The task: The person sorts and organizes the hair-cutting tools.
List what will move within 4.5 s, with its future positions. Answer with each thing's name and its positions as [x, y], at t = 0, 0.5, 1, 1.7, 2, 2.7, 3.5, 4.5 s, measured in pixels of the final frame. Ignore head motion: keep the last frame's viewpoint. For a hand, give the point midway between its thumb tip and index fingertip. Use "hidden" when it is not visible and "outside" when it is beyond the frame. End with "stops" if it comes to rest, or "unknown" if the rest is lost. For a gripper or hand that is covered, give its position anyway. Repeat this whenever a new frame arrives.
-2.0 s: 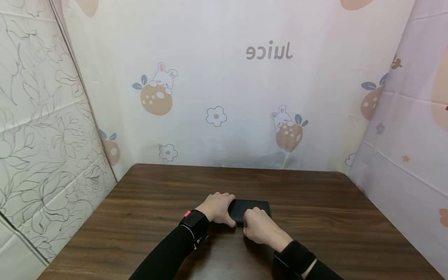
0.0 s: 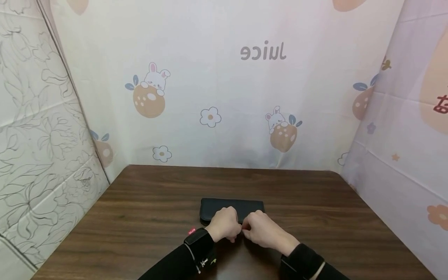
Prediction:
right hand: [249, 234] [253, 218] stops

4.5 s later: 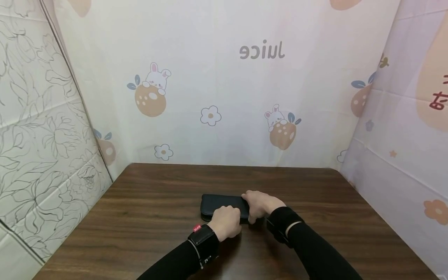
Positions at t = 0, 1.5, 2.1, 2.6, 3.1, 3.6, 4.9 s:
left hand: [245, 227] [244, 227] [237, 227] [230, 226] stops

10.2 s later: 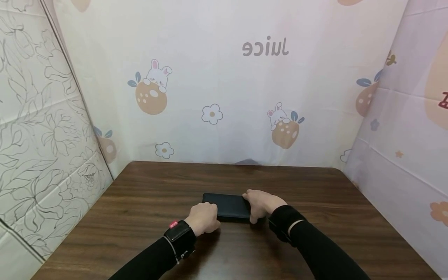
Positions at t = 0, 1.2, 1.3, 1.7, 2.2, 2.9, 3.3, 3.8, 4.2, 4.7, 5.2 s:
left hand: [222, 225] [218, 225] [217, 224] [216, 224] [215, 224] [212, 223] [213, 223] [209, 219] stops

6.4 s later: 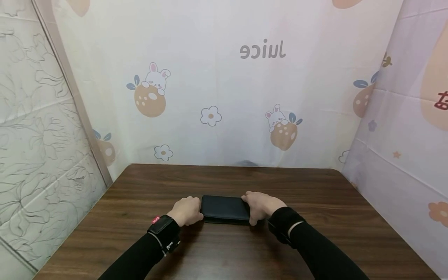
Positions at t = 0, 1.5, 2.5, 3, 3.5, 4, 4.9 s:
left hand: [204, 219] [202, 211] [202, 213] [201, 212] [200, 212] stops

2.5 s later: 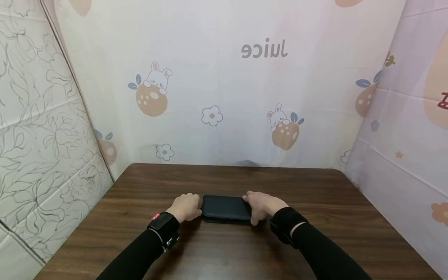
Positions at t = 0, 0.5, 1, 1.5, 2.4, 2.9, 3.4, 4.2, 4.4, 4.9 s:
left hand: [203, 213] [202, 213] [202, 212] [202, 211] [201, 209] [203, 208] [202, 208] [202, 205] stops

